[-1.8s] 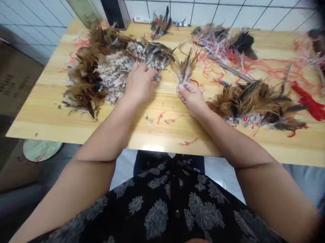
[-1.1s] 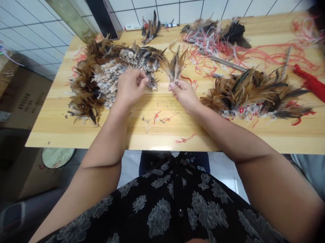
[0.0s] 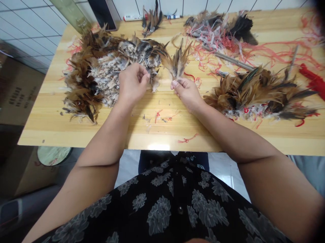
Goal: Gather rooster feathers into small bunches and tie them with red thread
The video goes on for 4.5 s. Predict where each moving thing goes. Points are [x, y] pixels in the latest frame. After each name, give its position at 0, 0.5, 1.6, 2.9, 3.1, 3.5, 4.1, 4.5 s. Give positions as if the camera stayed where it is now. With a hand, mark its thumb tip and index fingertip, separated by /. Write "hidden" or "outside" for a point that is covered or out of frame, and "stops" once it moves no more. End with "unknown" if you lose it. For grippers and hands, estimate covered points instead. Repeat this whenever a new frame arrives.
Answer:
small bunch of brown rooster feathers: [176, 65] [177, 65] [172, 70] [180, 63] [180, 63] [179, 64] [172, 70] [174, 70]
dark brown feather: [154, 76] [162, 88] [161, 77] hidden hidden hidden hidden hidden
slender brown feather: hidden hidden hidden hidden [170, 89] [163, 76] [165, 75] hidden
left hand: [155, 70]/[146, 77] [156, 91]/[155, 92] [172, 80]/[163, 86] [173, 96]/[166, 93] [168, 95]/[163, 95] [169, 78]/[158, 80] [173, 81]/[161, 84] [174, 82]/[161, 84]
right hand: [163, 78]/[171, 89] [162, 74]/[172, 88] [158, 83]/[166, 93] [168, 67]/[175, 86] [167, 69]/[174, 86] [167, 71]/[173, 87] [156, 82]/[168, 91] [156, 86]/[170, 92]

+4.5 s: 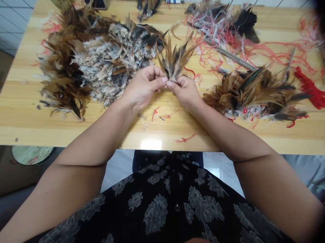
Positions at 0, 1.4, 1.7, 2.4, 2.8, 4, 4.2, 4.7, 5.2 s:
pale fluffy brown feather: hidden [150, 75] [151, 76] [155, 72] [161, 70] hidden hidden hidden hidden
left hand: [174, 77]/[158, 78] [159, 60]/[145, 62] [146, 78]/[143, 78] [160, 76]/[151, 79] [171, 75]/[156, 77] [177, 79]/[161, 82] [175, 73]/[160, 83] [175, 73]/[158, 82] [173, 75]/[158, 81]
right hand: [154, 80]/[168, 88] [156, 73]/[170, 87] [159, 71]/[171, 86] [161, 72]/[168, 87] [158, 71]/[166, 87] [157, 77]/[171, 85] [156, 79]/[168, 88] [155, 74]/[166, 88] [155, 77]/[166, 88]

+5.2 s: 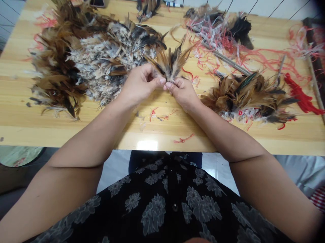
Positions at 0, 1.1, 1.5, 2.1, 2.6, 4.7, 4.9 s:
small bunch of brown rooster feathers: [171, 65] [177, 60] [177, 61] [171, 66] [172, 65] [158, 62] [161, 65]
gray and brown feather: hidden [148, 70] [150, 66] [160, 69] hidden hidden hidden
left hand: [172, 76]/[156, 82] [149, 77]/[139, 76] [161, 78]/[150, 76] [173, 77]/[160, 79] [177, 80]/[160, 82] [175, 80]/[160, 89] [179, 86]/[162, 91]
right hand: [154, 78]/[164, 89] [165, 71]/[168, 86] [164, 71]/[168, 86] [156, 78]/[161, 89] [154, 80]/[167, 91] [159, 87]/[161, 97] [157, 88]/[163, 97]

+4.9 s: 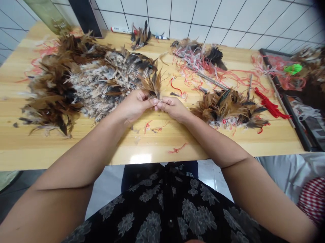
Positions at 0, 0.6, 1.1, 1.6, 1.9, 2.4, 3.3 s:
small bunch of brown rooster feathers: [153, 85] [162, 79] [168, 75] [167, 77] [161, 81] [159, 82] [157, 82]
narrow dark feather: hidden hidden [146, 93] [143, 82] [147, 85] [152, 88] hidden
left hand: [169, 101]/[154, 105] [137, 74]/[126, 73] [140, 94]/[138, 94] [156, 87]/[141, 91] [162, 91]/[150, 89] [165, 93]/[150, 91] [165, 99]/[154, 101]
right hand: [150, 104]/[156, 110] [153, 85]/[164, 101] [160, 79]/[168, 96] [157, 81]/[166, 98] [151, 86]/[160, 101] [146, 93]/[157, 104] [142, 96]/[157, 107]

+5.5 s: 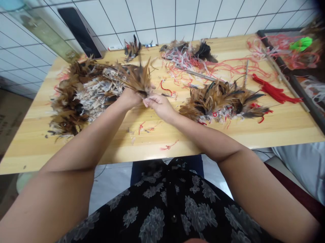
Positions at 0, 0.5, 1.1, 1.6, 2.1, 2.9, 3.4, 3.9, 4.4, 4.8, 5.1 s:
small bunch of brown rooster feathers: [139, 81] [140, 77] [154, 71] [153, 77] [148, 81] [147, 95] [139, 112] [149, 80] [148, 84] [146, 89] [149, 106]
short piece of red thread: [165, 88] [166, 92] [146, 84] [148, 93] [147, 95] [156, 100] [145, 103] [149, 95] [152, 97] stops
left hand: [159, 93]/[148, 90] [164, 86]/[157, 84] [144, 84]/[138, 84] [149, 90]/[142, 93] unknown
right hand: [131, 98]/[147, 107] [135, 93]/[148, 103] [152, 86]/[158, 96] [147, 91]/[157, 100] [144, 94]/[156, 102] [164, 97]/[160, 99] [149, 108]/[150, 114] [147, 97]/[155, 101] [153, 103]/[156, 101] [151, 97]/[154, 103] [159, 105]/[153, 108]

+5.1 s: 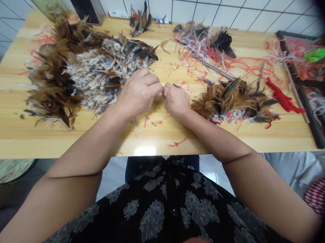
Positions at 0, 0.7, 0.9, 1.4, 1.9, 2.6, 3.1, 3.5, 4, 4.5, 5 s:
small bunch of brown rooster feathers: [155, 96] [160, 68] [163, 67] [159, 70] [160, 73] [158, 76] [162, 77] [165, 73] stops
short piece of red thread: [164, 89] [162, 86] [165, 83] [160, 89] [159, 91] [161, 95] [163, 86] [160, 80] stops
left hand: [161, 89]/[155, 97] [159, 79]/[153, 88] [161, 85]/[154, 92] [161, 87]/[151, 86] [161, 90]/[160, 86] [158, 94]/[160, 91] unknown
right hand: [167, 96]/[160, 99] [152, 88]/[162, 93] [155, 90]/[168, 91] [151, 92]/[160, 93] [157, 93]/[165, 95] [158, 93]/[163, 97] [154, 89]/[162, 98] [153, 83]/[161, 94] stops

